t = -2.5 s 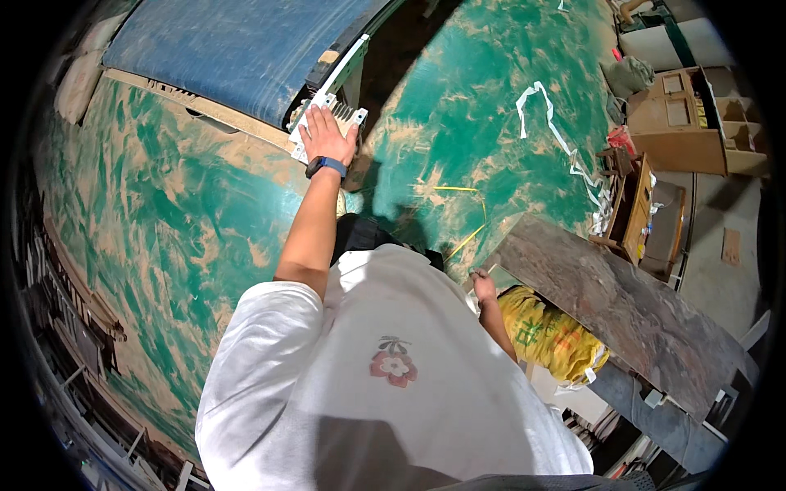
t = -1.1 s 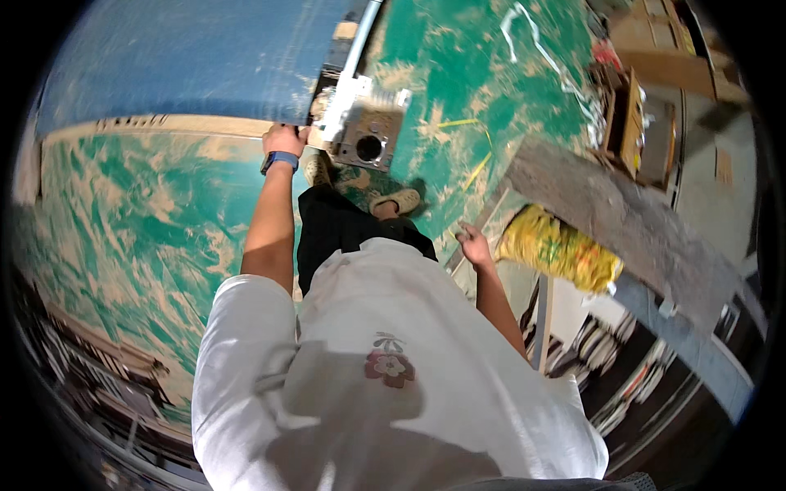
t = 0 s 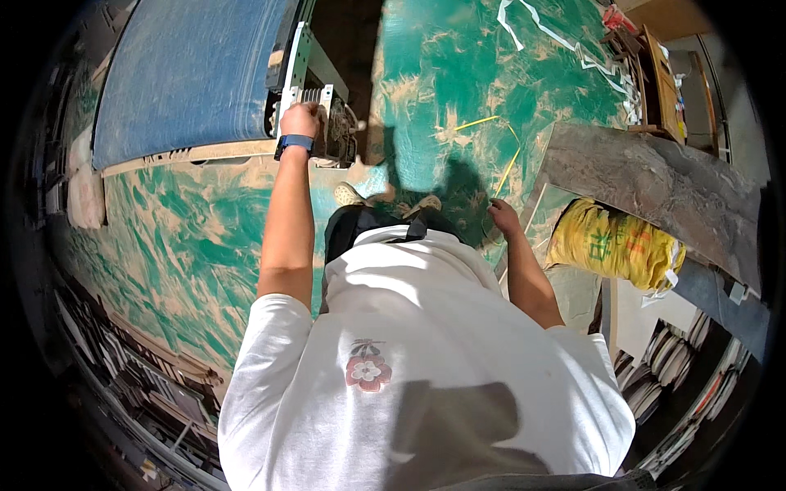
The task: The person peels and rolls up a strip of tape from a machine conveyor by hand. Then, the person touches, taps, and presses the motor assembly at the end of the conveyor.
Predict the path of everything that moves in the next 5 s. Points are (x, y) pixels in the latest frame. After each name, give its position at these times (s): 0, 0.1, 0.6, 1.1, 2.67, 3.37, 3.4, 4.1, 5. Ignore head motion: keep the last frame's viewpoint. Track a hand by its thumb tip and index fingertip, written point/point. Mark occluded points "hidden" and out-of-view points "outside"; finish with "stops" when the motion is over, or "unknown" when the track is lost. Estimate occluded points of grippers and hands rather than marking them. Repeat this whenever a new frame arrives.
left hand: (319, 111)/(317, 106) (321, 108)/(319, 104) (325, 106)/(321, 103) (340, 153)/(324, 130) (287, 227)/(272, 224) (343, 158)/(313, 137) (343, 157)/(313, 136) (343, 155)/(322, 127) (308, 193)/(274, 182)
right hand: (489, 209)/(491, 202) (490, 210)/(492, 203) (485, 246)/(486, 240) (481, 215)/(482, 208) (360, 126)/(333, 100) (359, 120)/(333, 99) (358, 119)/(332, 98) (360, 126)/(326, 118) (350, 154)/(320, 152)

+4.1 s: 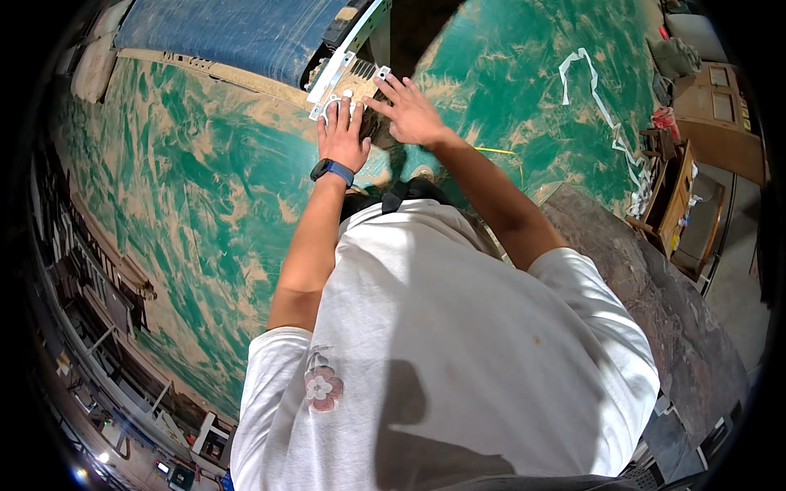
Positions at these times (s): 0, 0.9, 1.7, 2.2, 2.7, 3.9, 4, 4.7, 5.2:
left hand: (366, 139)/(359, 104) (315, 160)/(287, 136) (298, 228)/(271, 217) (296, 223)/(270, 212) stops
right hand: (395, 119)/(368, 97) (373, 141)/(346, 127) (400, 106)/(373, 84) (402, 99)/(385, 65) (391, 118)/(375, 84) (380, 137)/(355, 113) (382, 134)/(357, 110) (385, 134)/(355, 117) (396, 110)/(376, 81)

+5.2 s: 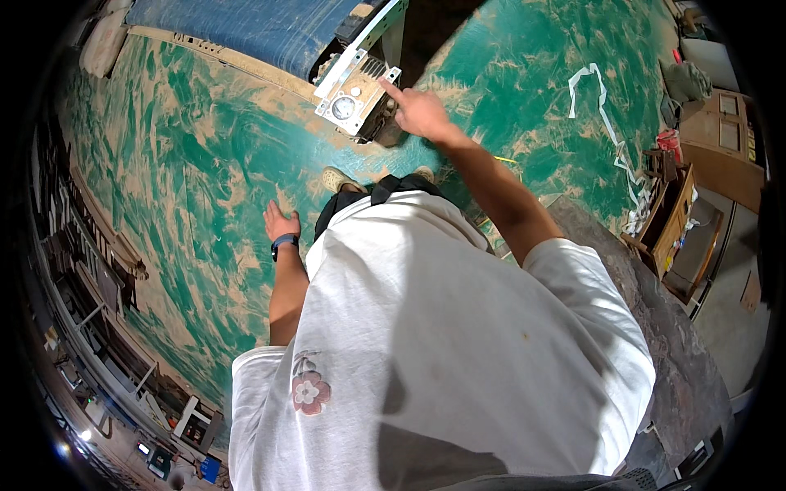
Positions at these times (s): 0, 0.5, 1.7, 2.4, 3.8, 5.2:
right hand: (403, 111)/(386, 80) (408, 100)/(399, 64) (395, 120)/(376, 91) (387, 122)/(357, 101) (341, 135)/(327, 105) (402, 113)/(388, 82)

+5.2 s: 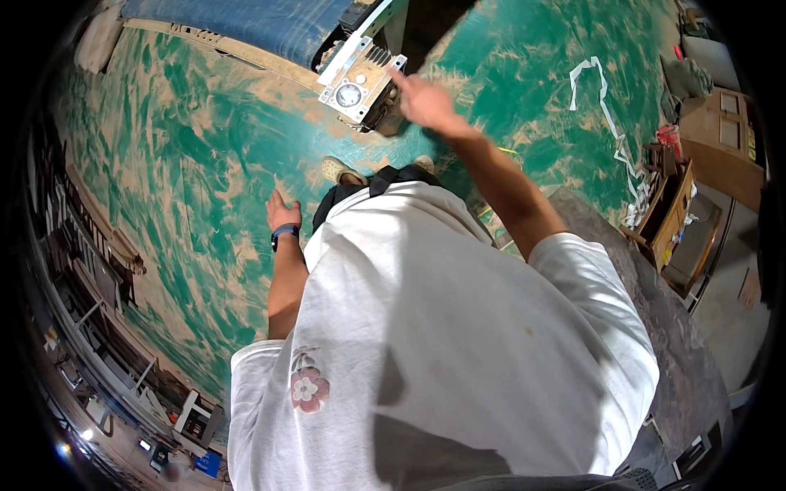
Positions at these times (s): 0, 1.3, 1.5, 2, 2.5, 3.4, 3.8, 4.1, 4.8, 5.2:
left hand: (296, 202)/(274, 190) (298, 213)/(276, 205) (300, 210)/(278, 202) unknown
right hand: (405, 102)/(391, 71) (347, 153)/(332, 137) (379, 143)/(355, 123) (420, 86)/(419, 53) (407, 106)/(393, 74) (387, 116)/(397, 84) (388, 102)/(394, 71) (384, 101)/(399, 65) (391, 115)/(395, 73) (388, 92)/(389, 71)

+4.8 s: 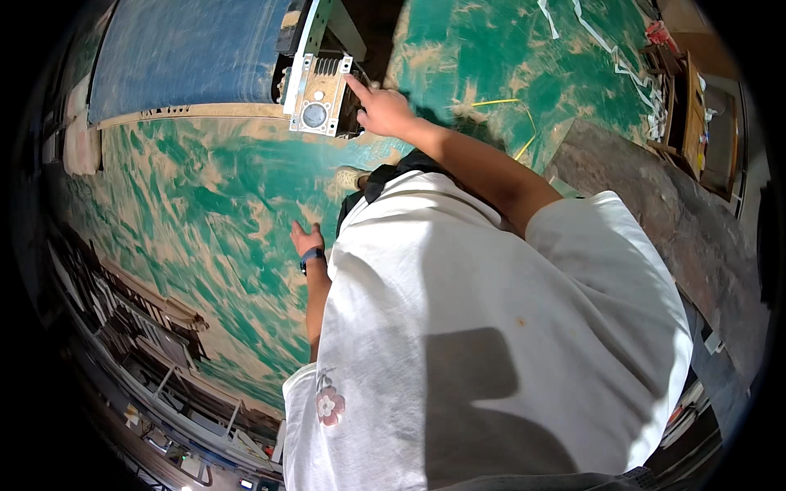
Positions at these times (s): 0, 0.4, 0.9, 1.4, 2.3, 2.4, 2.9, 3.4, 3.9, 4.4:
left hand: (315, 224)/(294, 220) (316, 226)/(297, 224) (305, 232)/(302, 236) (296, 212)/(298, 213) (261, 185)/(253, 187) (247, 165)/(234, 165) (245, 104)/(240, 93) (309, 120)/(307, 125) (309, 121)/(312, 101) (299, 125)/(298, 101)
right hand: (364, 114)/(350, 75) (351, 95)/(343, 75) (450, 108)/(454, 108) (457, 126)/(462, 130) (449, 127)/(447, 127) (441, 117)/(439, 116) (391, 208)/(399, 201) (380, 261)/(390, 255) (417, 244)/(423, 230) (431, 236)/(438, 226)

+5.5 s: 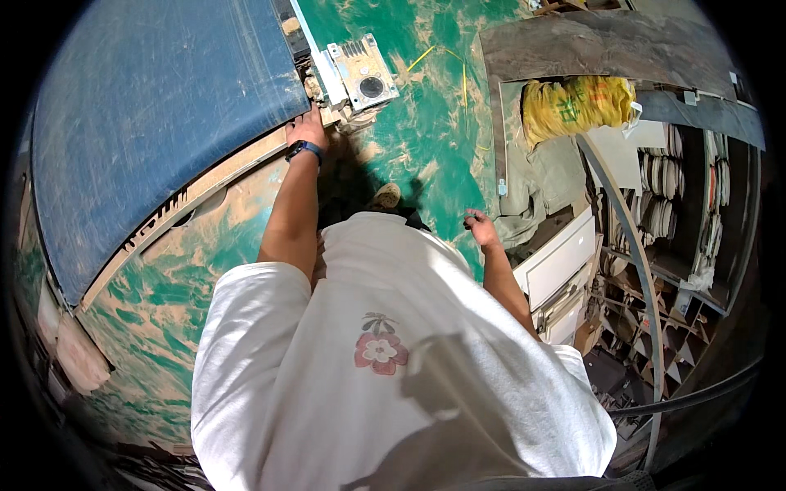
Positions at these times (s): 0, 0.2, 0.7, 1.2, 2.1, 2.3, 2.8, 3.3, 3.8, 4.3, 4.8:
small pale strip of tape: hidden hidden hidden hidden (320, 121) (345, 130) (330, 131) (319, 72) (308, 58) hidden hidden
left hand: (321, 130)/(311, 103) (323, 129)/(313, 105) (310, 115)/(304, 112) (318, 107)/(320, 109) (330, 116)/(324, 117) (352, 136)/(346, 136) (243, 139)/(239, 130) (174, 161)/(167, 156) (193, 233)/(185, 231) (256, 284)/(249, 286) (241, 281)/(236, 283)
right hand: (466, 218)/(466, 210) (466, 218)/(465, 211) (468, 213)/(467, 206) (465, 234)/(464, 226) (455, 207)/(453, 198) (417, 181)/(414, 169) (333, 139)/(334, 149) (340, 87)/(343, 78) (323, 60)/(316, 53) (311, 61)/(309, 60) (313, 57)/(309, 58)

